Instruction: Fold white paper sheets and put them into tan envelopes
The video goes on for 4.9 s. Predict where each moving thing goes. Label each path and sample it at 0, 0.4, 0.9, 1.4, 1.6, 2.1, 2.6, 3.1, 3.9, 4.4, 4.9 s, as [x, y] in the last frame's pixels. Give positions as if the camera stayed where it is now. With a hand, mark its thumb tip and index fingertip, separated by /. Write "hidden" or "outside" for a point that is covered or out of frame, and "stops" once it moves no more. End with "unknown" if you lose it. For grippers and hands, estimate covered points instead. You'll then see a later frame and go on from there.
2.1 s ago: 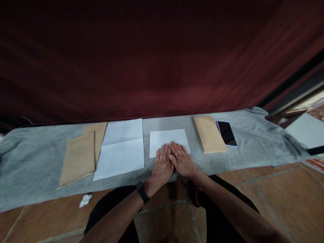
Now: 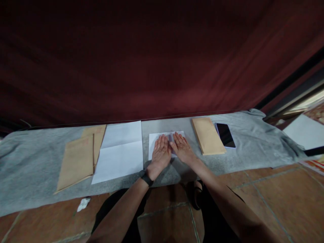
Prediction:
folded white paper sheet: [168, 145] [168, 145] [168, 145] [168, 145] [168, 145] [169, 146] [170, 134] [173, 136] [171, 145] stops
left hand: [167, 148]/[165, 137] [165, 145]/[165, 135] [160, 144]/[156, 135] [158, 143]/[153, 136] [156, 142]/[151, 134] [154, 143]/[151, 137] [154, 134]/[157, 133] [164, 142]/[161, 135] [161, 147]/[158, 135] [176, 160]/[170, 146] [171, 160]/[161, 147]
right hand: [171, 144]/[174, 135] [166, 143]/[168, 136] [174, 142]/[178, 133] [177, 142]/[182, 133] [175, 145]/[179, 135] [161, 164]/[163, 149] [171, 143]/[168, 138] [184, 138]/[180, 136] [169, 156]/[168, 144] [173, 160]/[169, 149] [178, 155]/[183, 143]

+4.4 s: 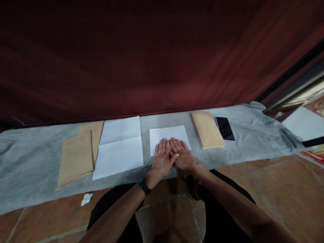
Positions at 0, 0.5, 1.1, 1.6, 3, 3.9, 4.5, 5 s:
folded white paper sheet: [169, 140] [169, 140] [169, 140] [169, 140] [169, 140] [169, 139] [162, 142] [165, 154]
left hand: [176, 155]/[169, 141] [170, 154]/[160, 142] [172, 145]/[172, 135] [162, 142]/[159, 133] [159, 139]/[155, 129] [158, 138]/[152, 129] [145, 126]/[146, 121] [174, 153]/[179, 146]
right hand: [173, 155]/[169, 143] [178, 150]/[182, 137] [168, 141]/[168, 132] [171, 140]/[175, 131] [173, 136]/[178, 128] [184, 135]/[183, 136] [172, 151]/[167, 152] [171, 175]/[162, 170]

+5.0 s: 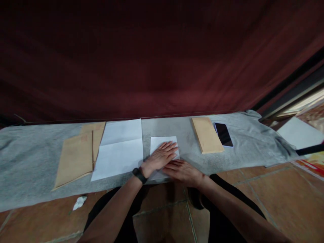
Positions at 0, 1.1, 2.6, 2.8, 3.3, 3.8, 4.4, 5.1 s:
folded white paper sheet: [166, 157] [164, 151] [164, 146] stops
left hand: [175, 156]/[179, 149] [156, 158]/[157, 158] [153, 144]/[150, 144] [152, 143]/[150, 144] [153, 143]/[150, 143] [162, 146]/[163, 139] [174, 158]/[167, 144] [168, 156]/[167, 145]
right hand: [171, 178]/[163, 173] [177, 154]/[176, 157] [174, 142]/[176, 140] [167, 150]/[167, 144] [162, 160]/[161, 148] [166, 158]/[162, 149] [173, 153]/[170, 144] [167, 154]/[166, 144]

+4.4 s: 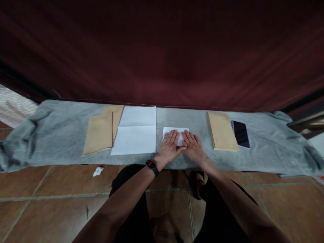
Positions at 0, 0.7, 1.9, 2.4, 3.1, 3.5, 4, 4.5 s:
folded white paper sheet: [176, 136] [176, 136] [176, 136] [176, 136] [176, 136] [176, 136] [175, 135] [188, 125]
left hand: [184, 148]/[180, 134] [179, 146]/[179, 135] [171, 138]/[167, 128] [175, 140]/[173, 130] [171, 137]/[167, 128] [168, 135]/[166, 127] [167, 134]/[162, 123] [176, 132]/[170, 124]
right hand: [184, 143]/[182, 134] [179, 144]/[178, 134] [186, 139]/[186, 130] [186, 138]/[186, 129] [185, 138]/[186, 129] [181, 144]/[183, 133] [175, 147]/[180, 135] [191, 129]/[185, 129]

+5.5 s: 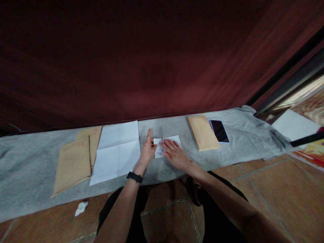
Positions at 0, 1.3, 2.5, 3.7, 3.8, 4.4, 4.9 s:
left hand: [157, 146]/[149, 131] [167, 161]/[168, 150] [164, 153]/[163, 143] [164, 153]/[159, 143] [164, 153]/[159, 143] [161, 154]/[157, 144] [160, 154]/[155, 144]
right hand: [165, 153]/[162, 144] [174, 149]/[175, 139] [168, 149]/[167, 141] [171, 150]/[171, 140] [173, 148]/[173, 139] [178, 146]/[178, 137] [181, 145]/[180, 137]

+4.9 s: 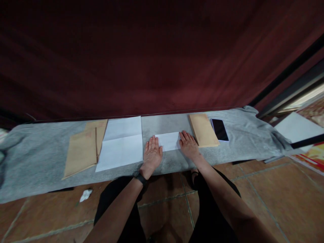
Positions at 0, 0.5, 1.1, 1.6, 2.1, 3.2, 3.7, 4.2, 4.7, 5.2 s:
left hand: [160, 148]/[156, 139] [164, 152]/[162, 143] [172, 164]/[167, 153] [171, 163]/[166, 152] [170, 163]/[165, 150] [168, 150]/[165, 139] [168, 150]/[166, 140] [167, 151]/[165, 141] [167, 151]/[164, 141] [166, 150]/[160, 140]
right hand: [181, 141]/[181, 133] [168, 147]/[165, 141] [158, 146]/[155, 142] [160, 146]/[158, 139] [174, 151]/[176, 140] [175, 147]/[174, 140] [171, 147]/[169, 139] [175, 145]/[174, 136] [168, 148]/[166, 140] [172, 146]/[172, 136]

